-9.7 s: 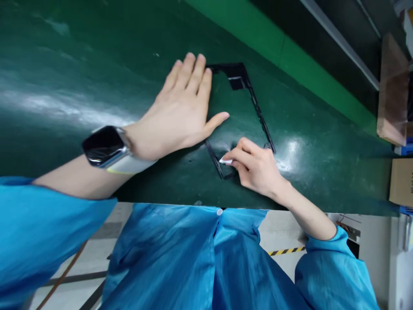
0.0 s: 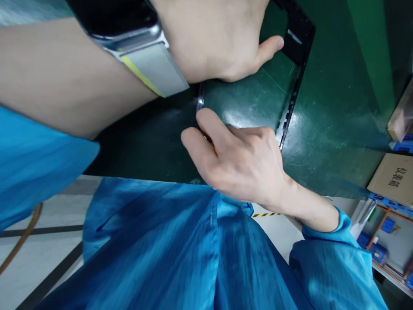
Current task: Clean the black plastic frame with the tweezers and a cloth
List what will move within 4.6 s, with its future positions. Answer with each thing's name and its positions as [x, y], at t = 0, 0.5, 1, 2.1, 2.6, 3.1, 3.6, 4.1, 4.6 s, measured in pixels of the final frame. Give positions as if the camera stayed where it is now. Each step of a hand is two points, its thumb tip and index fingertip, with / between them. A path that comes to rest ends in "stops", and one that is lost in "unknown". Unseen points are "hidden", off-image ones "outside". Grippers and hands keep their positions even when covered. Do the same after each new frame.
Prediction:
black plastic frame: hidden [252, 86] [254, 152] [258, 151] [262, 156] [263, 155] [261, 154] stops
small white cloth: hidden [222, 117] [212, 130] [210, 132] [220, 139] [221, 138] [215, 135] [217, 135] [219, 136]
right hand: [208, 125]/[210, 147] [220, 121]/[191, 111] [230, 120]/[207, 118] [234, 126]/[213, 123] [241, 133]/[223, 128] [238, 133]/[221, 126] [237, 131]/[216, 124] [236, 133]/[216, 119] [237, 132]/[220, 123]

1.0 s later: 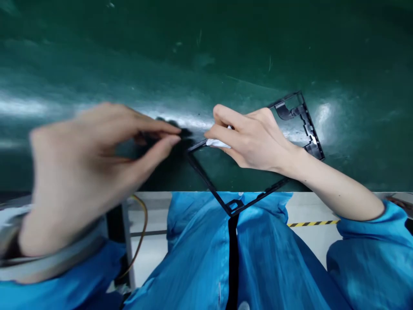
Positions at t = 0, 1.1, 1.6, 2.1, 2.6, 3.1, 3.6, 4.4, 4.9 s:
black plastic frame: [261, 152] [264, 150] [270, 154] stops
small white cloth: [217, 142] [215, 144] [225, 148] stops
left hand: [181, 137]/[179, 132] [161, 147]/[163, 146] [169, 152]/[167, 142] [177, 161]/[176, 156] [194, 155]/[190, 157] [186, 156]/[191, 152] [183, 157]/[188, 154] [192, 158]/[193, 156] [196, 155]/[195, 157]
right hand: [227, 130]/[214, 134] [231, 133]/[218, 136] [240, 138]/[227, 138] [238, 138]/[226, 137] [237, 137]/[222, 136] [238, 139]/[220, 132] [238, 138]/[224, 135] stops

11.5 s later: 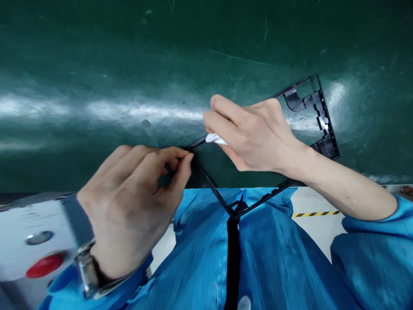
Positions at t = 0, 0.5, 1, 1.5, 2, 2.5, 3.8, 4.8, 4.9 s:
black plastic frame: [268, 146] [269, 145] [268, 145] [269, 145] [265, 151] [261, 151] [255, 160] stops
small white cloth: [215, 139] [217, 138] [217, 138] [217, 137] [225, 129] [229, 127] [199, 133] [195, 133] [194, 133]
left hand: [182, 163]/[185, 159] [186, 158]/[183, 163] [186, 159]/[188, 154] [186, 155]/[183, 159] [139, 214]/[126, 215] unknown
right hand: [229, 131]/[208, 121] [232, 129]/[215, 123] [231, 128]/[218, 123] [232, 128]/[220, 125] [225, 127]/[222, 120] [217, 130]/[222, 125] [208, 130]/[210, 138] [198, 130]/[207, 139] [196, 131]/[205, 139]

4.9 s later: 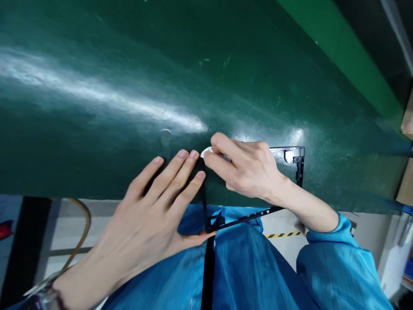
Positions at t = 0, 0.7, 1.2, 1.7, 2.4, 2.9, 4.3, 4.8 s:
small white cloth: [207, 152] [207, 162] [207, 158] [211, 157] [207, 166] [208, 159] [207, 172] [208, 165]
left hand: [219, 226]/[204, 168] [217, 231]/[203, 168] [214, 226]/[204, 168] [218, 232]/[204, 169] [214, 227]/[205, 167] [205, 222]/[207, 174] stops
right hand: [217, 154]/[210, 158] [218, 159]/[212, 164] [209, 156]/[210, 162] [221, 159]/[213, 163] [213, 165]/[214, 171] [219, 159]/[212, 160] [210, 172]/[215, 178] [215, 164]/[213, 169]

